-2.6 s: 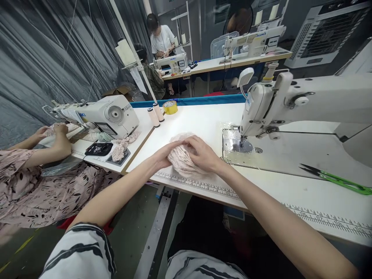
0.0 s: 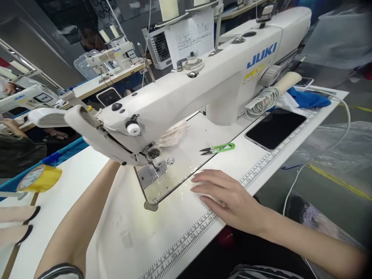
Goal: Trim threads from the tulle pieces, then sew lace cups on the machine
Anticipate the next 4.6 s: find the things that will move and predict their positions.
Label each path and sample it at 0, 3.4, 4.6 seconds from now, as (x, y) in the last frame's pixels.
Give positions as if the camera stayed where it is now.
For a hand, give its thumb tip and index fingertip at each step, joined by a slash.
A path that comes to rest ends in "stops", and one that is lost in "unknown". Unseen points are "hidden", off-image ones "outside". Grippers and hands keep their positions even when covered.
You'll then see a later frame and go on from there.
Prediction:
right hand: (203, 196)/(191, 193) (309, 133)/(287, 126) (196, 131)/(187, 129)

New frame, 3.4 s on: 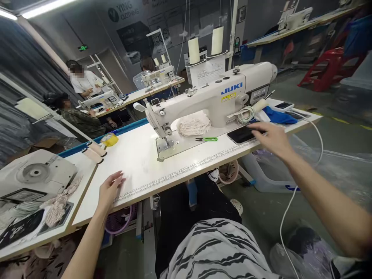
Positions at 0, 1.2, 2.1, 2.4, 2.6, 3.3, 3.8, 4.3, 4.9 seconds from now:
scalloped lace cup piece: hidden hidden (179, 166) (164, 170) (163, 168) (166, 155) (165, 155) (166, 155) (171, 158)
left hand: (123, 175)/(122, 172) (134, 168)/(134, 168) (173, 165)/(175, 160) (167, 158)/(166, 162) (169, 158)/(167, 155) (163, 150)/(162, 150) (163, 149)/(163, 148) (163, 152)/(165, 152) (168, 150)/(166, 145)
right hand: (252, 131)/(245, 127) (194, 124)/(190, 123) (181, 149)/(185, 155) (179, 165)/(185, 171) (167, 158)/(166, 153) (168, 147)/(167, 147) (168, 147)/(166, 149) (169, 150)/(166, 155) (170, 144)/(171, 147)

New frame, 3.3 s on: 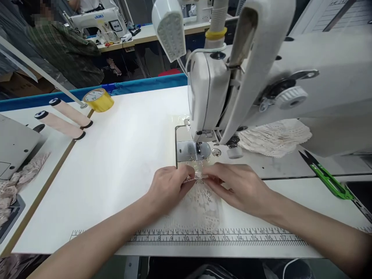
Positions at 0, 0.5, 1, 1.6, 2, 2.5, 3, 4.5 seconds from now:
scalloped lace cup piece: (201, 201) (199, 202) (205, 210) (204, 193) (206, 189) (203, 182) (204, 180) (204, 164)
left hand: (192, 174)/(191, 178) (193, 177)/(195, 175) (194, 188)/(200, 190) (197, 170)/(198, 159) (203, 179)/(204, 165) (202, 175)/(203, 159) (202, 173)/(202, 158) (184, 166)/(195, 174)
right hand: (209, 177)/(204, 176) (211, 180)/(204, 184) (219, 207)/(205, 211) (205, 158)/(203, 162) (214, 162)/(205, 159) (212, 162)/(207, 154) (214, 160)/(207, 151) (211, 176)/(209, 172)

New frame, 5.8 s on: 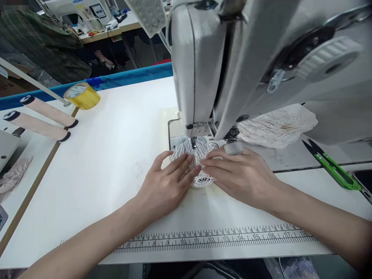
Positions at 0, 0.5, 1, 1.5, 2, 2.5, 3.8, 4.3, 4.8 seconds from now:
scalloped lace cup piece: (196, 160) (197, 155) (195, 150) (193, 155) (188, 147) (187, 144) (183, 133) (181, 133) (193, 164)
left hand: (190, 177)/(201, 166) (187, 163)/(198, 154) (186, 154)/(195, 153) (189, 175)/(200, 164) (188, 168)/(198, 157) (192, 172)/(199, 160) (194, 166)/(196, 152) (193, 165)/(195, 151) (181, 156)/(183, 152)
right hand: (212, 165)/(205, 170) (209, 154)/(201, 156) (204, 153)/(201, 152) (207, 162)/(201, 164) (208, 155)/(200, 155) (203, 161)/(200, 156) (204, 155)/(203, 156) (204, 154)/(204, 156) (212, 158)/(198, 156)

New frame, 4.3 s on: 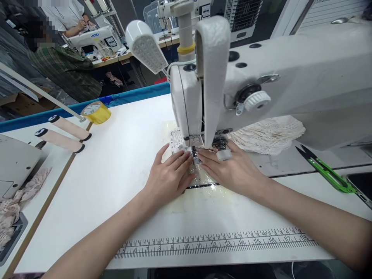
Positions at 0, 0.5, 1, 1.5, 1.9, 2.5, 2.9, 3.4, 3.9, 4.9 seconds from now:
scalloped lace cup piece: (183, 143) (193, 171) (202, 178) (203, 179) (202, 176) (199, 168) (199, 169) (197, 167) (193, 159) (186, 149)
left hand: (194, 172)/(195, 158) (182, 164)/(184, 160) (195, 175)/(198, 162) (196, 175)/(199, 163) (197, 174)/(199, 160) (194, 181)/(196, 169) (191, 178)/(197, 168) (189, 173)/(196, 163) (188, 172)/(196, 163) (192, 173)/(194, 162)
right hand: (203, 162)/(204, 163) (210, 165)/(198, 164) (214, 164)/(205, 165) (210, 163)/(205, 163) (210, 162)/(204, 161) (207, 175)/(200, 172) (209, 172)/(202, 175) (208, 167)/(200, 170) (208, 167)/(198, 168) (212, 164)/(198, 161)

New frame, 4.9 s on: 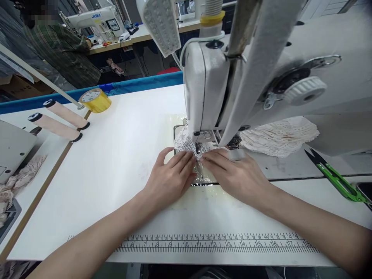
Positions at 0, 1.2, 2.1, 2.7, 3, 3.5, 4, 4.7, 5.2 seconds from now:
scalloped lace cup piece: (190, 145) (195, 192) (190, 195) (189, 192) (192, 186) (191, 188) (193, 189) (195, 201) (194, 196)
left hand: (195, 170)/(197, 159) (195, 177)/(205, 167) (190, 173)/(189, 173) (191, 174)/(195, 169) (190, 172)/(188, 175) (189, 172)/(188, 178) (187, 175)/(190, 181) (200, 190)/(206, 193) (201, 177)/(200, 163)
right hand: (216, 162)/(201, 159) (216, 162)/(203, 159) (200, 184)/(197, 171) (203, 173)/(203, 169) (206, 174)/(203, 176) (208, 174)/(202, 176) (208, 178)/(201, 179) (219, 200)/(206, 208) (203, 163)/(204, 169)

